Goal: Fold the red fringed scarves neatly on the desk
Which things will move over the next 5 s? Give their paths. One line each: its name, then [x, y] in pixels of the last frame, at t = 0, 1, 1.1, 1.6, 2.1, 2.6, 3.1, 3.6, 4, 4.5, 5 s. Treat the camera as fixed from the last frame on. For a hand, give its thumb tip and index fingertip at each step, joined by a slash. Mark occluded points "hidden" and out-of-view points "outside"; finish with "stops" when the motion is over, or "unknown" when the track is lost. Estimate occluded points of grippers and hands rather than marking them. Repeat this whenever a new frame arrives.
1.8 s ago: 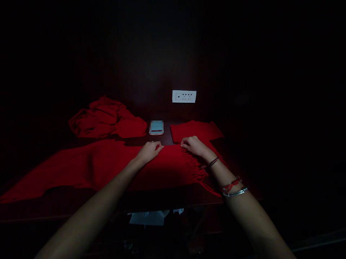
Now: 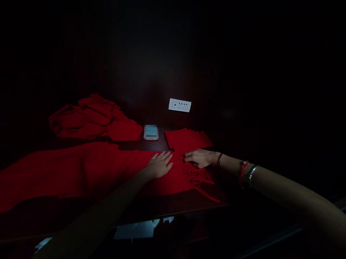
long red fringed scarf: [108, 171] [109, 170] [107, 168] [85, 169] stops
left hand: [172, 163]/[172, 155] [171, 160]/[168, 151] [166, 162]/[166, 153] [148, 166]/[151, 156] [169, 154]/[173, 148] [183, 161]/[187, 155] [183, 160]/[187, 156] [184, 160]/[188, 155] [147, 156]/[150, 150] [145, 160]/[149, 154] [145, 161]/[149, 153]
right hand: [194, 164]/[186, 165] [188, 150]/[187, 144] [186, 149]/[187, 143] [187, 149]/[188, 144] [190, 173]/[185, 173] [193, 166]/[186, 167] [207, 169]/[197, 170] [215, 179]/[206, 182] [166, 165]/[157, 167] [177, 164]/[173, 170] [168, 164]/[166, 167]

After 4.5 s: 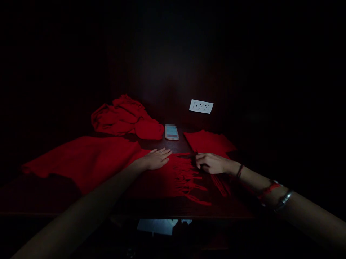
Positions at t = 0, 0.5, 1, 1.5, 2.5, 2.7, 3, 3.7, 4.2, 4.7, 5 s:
right hand: [201, 166]/[198, 172] [191, 165]/[189, 168] [179, 161]/[176, 162] [188, 169]/[183, 172] [199, 177]/[198, 183] [198, 167]/[194, 173] [190, 175]/[188, 181] [208, 196]/[206, 203] [201, 194]/[196, 201] [199, 196]/[188, 195] [202, 194]/[192, 192]

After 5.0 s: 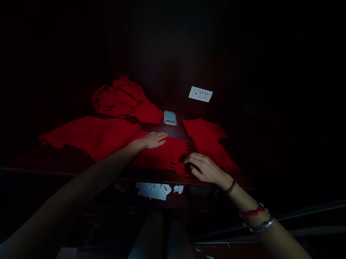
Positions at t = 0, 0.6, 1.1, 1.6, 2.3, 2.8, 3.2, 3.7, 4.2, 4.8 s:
long red fringed scarf: [122, 139] [122, 139] [122, 139] [126, 143] [127, 143] [127, 146] [128, 145] [131, 142] [133, 140] [134, 140]
left hand: [166, 141]/[168, 136] [164, 142]/[167, 137] [165, 142]/[168, 136] [161, 137]/[162, 136] [158, 135]/[159, 135] [159, 140]/[160, 136] [162, 135]/[161, 133] [166, 129]/[163, 129] [168, 126]/[165, 126] [175, 127]/[174, 127]
right hand: [191, 169]/[183, 167] [186, 159]/[180, 161] [194, 152]/[190, 155] [166, 137]/[166, 136] [168, 135]/[166, 133] [166, 138]/[165, 136] [168, 133]/[168, 133] [174, 128]/[172, 129] [180, 125]/[177, 126] [184, 130]/[181, 128]

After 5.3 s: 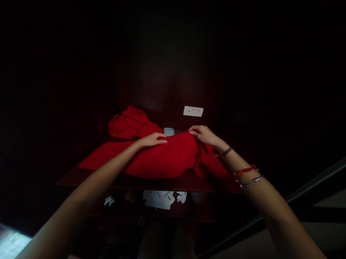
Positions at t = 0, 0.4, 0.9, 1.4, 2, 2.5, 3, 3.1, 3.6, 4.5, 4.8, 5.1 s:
long red fringed scarf: [146, 158] [170, 161] [171, 163] [170, 163] [170, 160] [168, 160] stops
left hand: [168, 142]/[167, 143] [174, 148]/[171, 149] [175, 152]/[176, 148] [133, 169]/[143, 154] [127, 164]/[138, 154] [180, 175]/[185, 173] [192, 172]/[194, 173] [191, 174]/[192, 174] [191, 170]/[191, 169] [189, 175]/[191, 174] [188, 169]/[193, 168] [194, 168]/[195, 168]
right hand: [190, 133]/[188, 135] [220, 136]/[218, 139] [211, 150]/[211, 150] [216, 166]/[211, 162] [219, 177]/[214, 175] [220, 180]/[214, 175] [220, 179]/[216, 176] [220, 181]/[216, 178] [213, 178]/[211, 175] [219, 179]/[215, 175] stops

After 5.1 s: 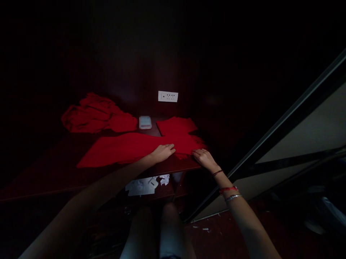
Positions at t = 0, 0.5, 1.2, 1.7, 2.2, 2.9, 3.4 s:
long red fringed scarf: [145, 147] [144, 144] [143, 142] [143, 141] [144, 141] [148, 141] [154, 129]
left hand: [171, 152]/[173, 152] [170, 144]/[169, 144] [167, 133]/[170, 127] [168, 137]/[169, 136] [169, 134]/[168, 138] [154, 143]/[157, 142] unknown
right hand: [194, 156]/[192, 154] [196, 140]/[194, 140] [196, 124]/[194, 126] [196, 131]/[194, 132] [197, 130]/[198, 132] [204, 128]/[202, 127] [204, 116]/[201, 116]

